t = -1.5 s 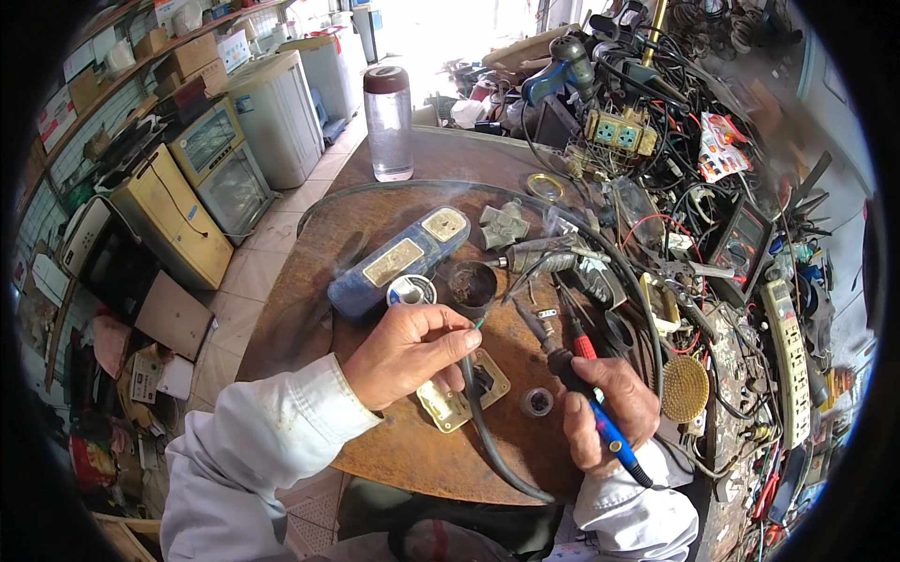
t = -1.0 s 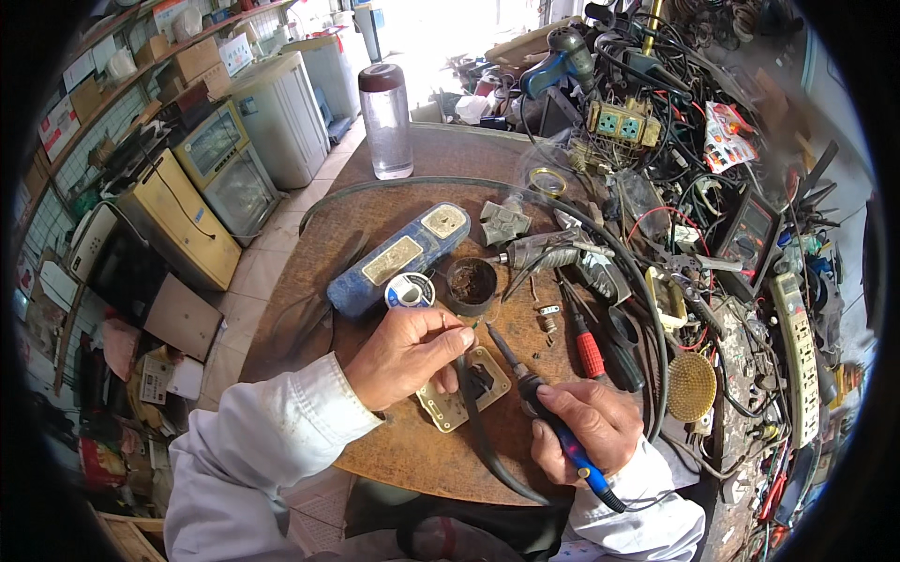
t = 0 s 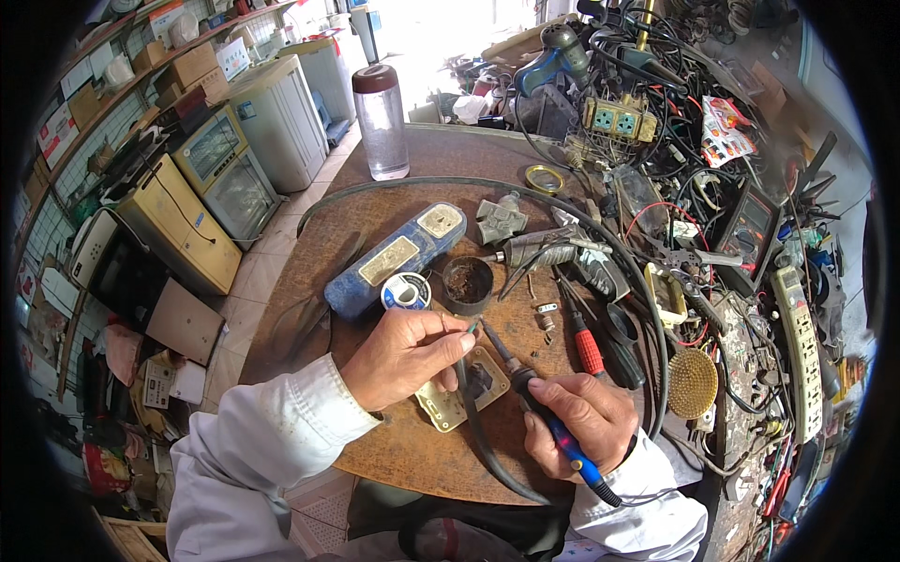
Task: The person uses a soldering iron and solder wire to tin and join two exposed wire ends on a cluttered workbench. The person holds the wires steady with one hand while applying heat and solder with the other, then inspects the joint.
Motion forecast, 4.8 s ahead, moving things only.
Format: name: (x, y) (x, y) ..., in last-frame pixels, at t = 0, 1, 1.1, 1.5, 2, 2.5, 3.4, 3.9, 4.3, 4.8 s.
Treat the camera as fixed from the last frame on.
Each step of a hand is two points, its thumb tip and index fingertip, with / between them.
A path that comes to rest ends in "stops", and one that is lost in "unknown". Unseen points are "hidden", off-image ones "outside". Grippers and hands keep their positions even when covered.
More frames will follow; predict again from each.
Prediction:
blue-handled soldering iron: (541, 407) (545, 408) (544, 409) (545, 408) (547, 405) (547, 404) (588, 385) stops
right hand: (537, 415)/(541, 384) (542, 417)/(541, 388) (542, 419)/(537, 391) (545, 417)/(536, 393) (547, 413)/(541, 385) (546, 414)/(540, 385) (582, 392)/(579, 367) stops

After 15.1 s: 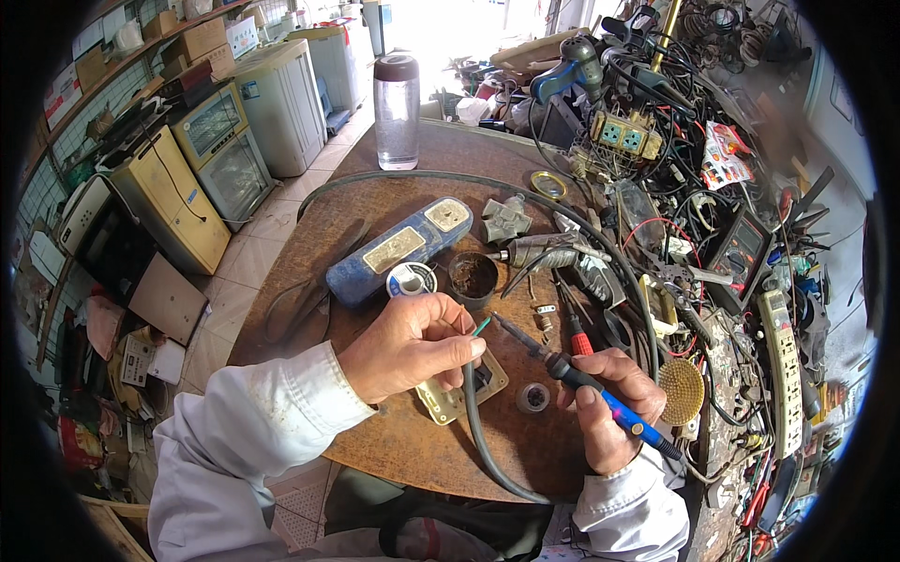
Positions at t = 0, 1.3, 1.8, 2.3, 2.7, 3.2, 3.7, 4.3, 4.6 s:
blue-handled soldering iron: (585, 384) (586, 384) (589, 386) (589, 385) (591, 385) (595, 385) (589, 384) (603, 377) (600, 379)
right hand: (580, 390)/(578, 370) (581, 390)/(579, 371) (582, 391)/(581, 371) (583, 389)/(581, 369) (584, 389)/(582, 365) (592, 387)/(588, 363) (586, 387)/(580, 366) (600, 376)/(596, 352) (593, 378)/(588, 354)

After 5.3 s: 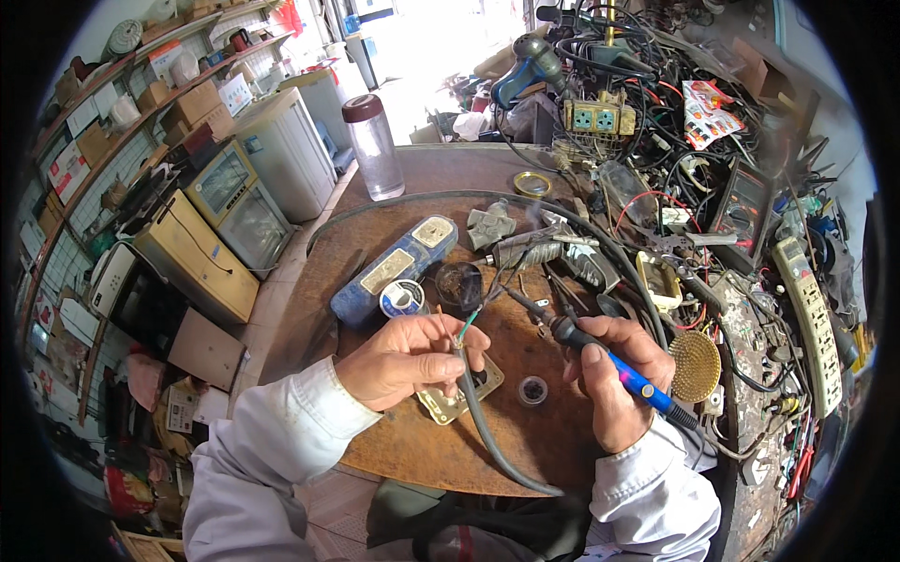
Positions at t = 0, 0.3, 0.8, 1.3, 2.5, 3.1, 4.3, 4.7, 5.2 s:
solder wire spool with blue label: (402, 299) (402, 299) (402, 299) (402, 299) (415, 323) (411, 307) (417, 317) (416, 313) (406, 309)
left hand: (458, 357)/(476, 353) (460, 361)/(488, 357) (462, 332)/(475, 334) (448, 321)/(461, 303) (414, 313)/(424, 306) (399, 280)/(400, 269) (446, 281)/(440, 276) (442, 269)/(436, 266) (397, 290)/(400, 284)
right hand: (586, 350)/(582, 326) (595, 338)/(590, 317) (597, 337)/(593, 318) stops

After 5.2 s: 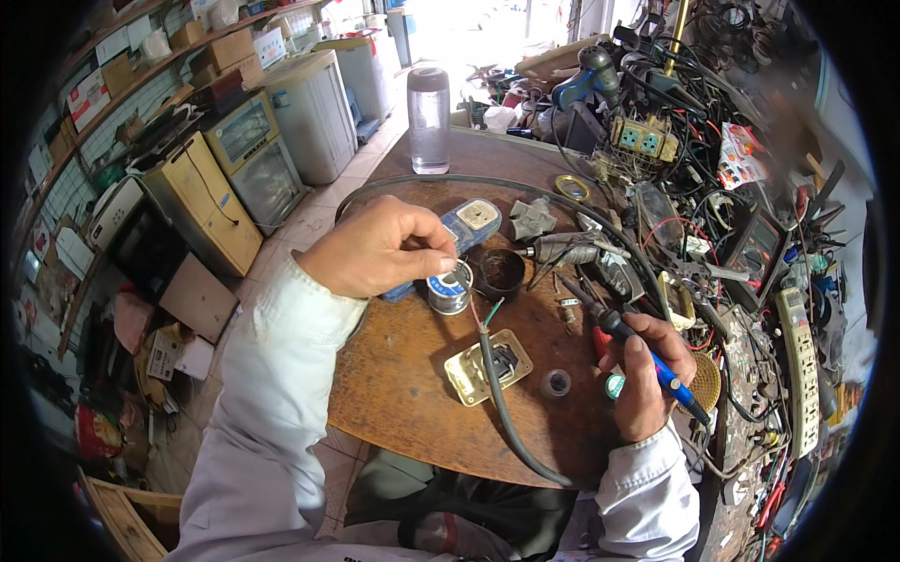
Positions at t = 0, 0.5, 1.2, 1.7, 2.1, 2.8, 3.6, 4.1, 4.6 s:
left hand: (448, 266)/(448, 261) (452, 270)/(450, 262) (453, 267)/(451, 261) (455, 268)/(451, 262) (454, 270)/(450, 264) (484, 264)/(481, 260) (463, 284)/(475, 269) (468, 238)/(474, 233) (424, 260)/(433, 259)

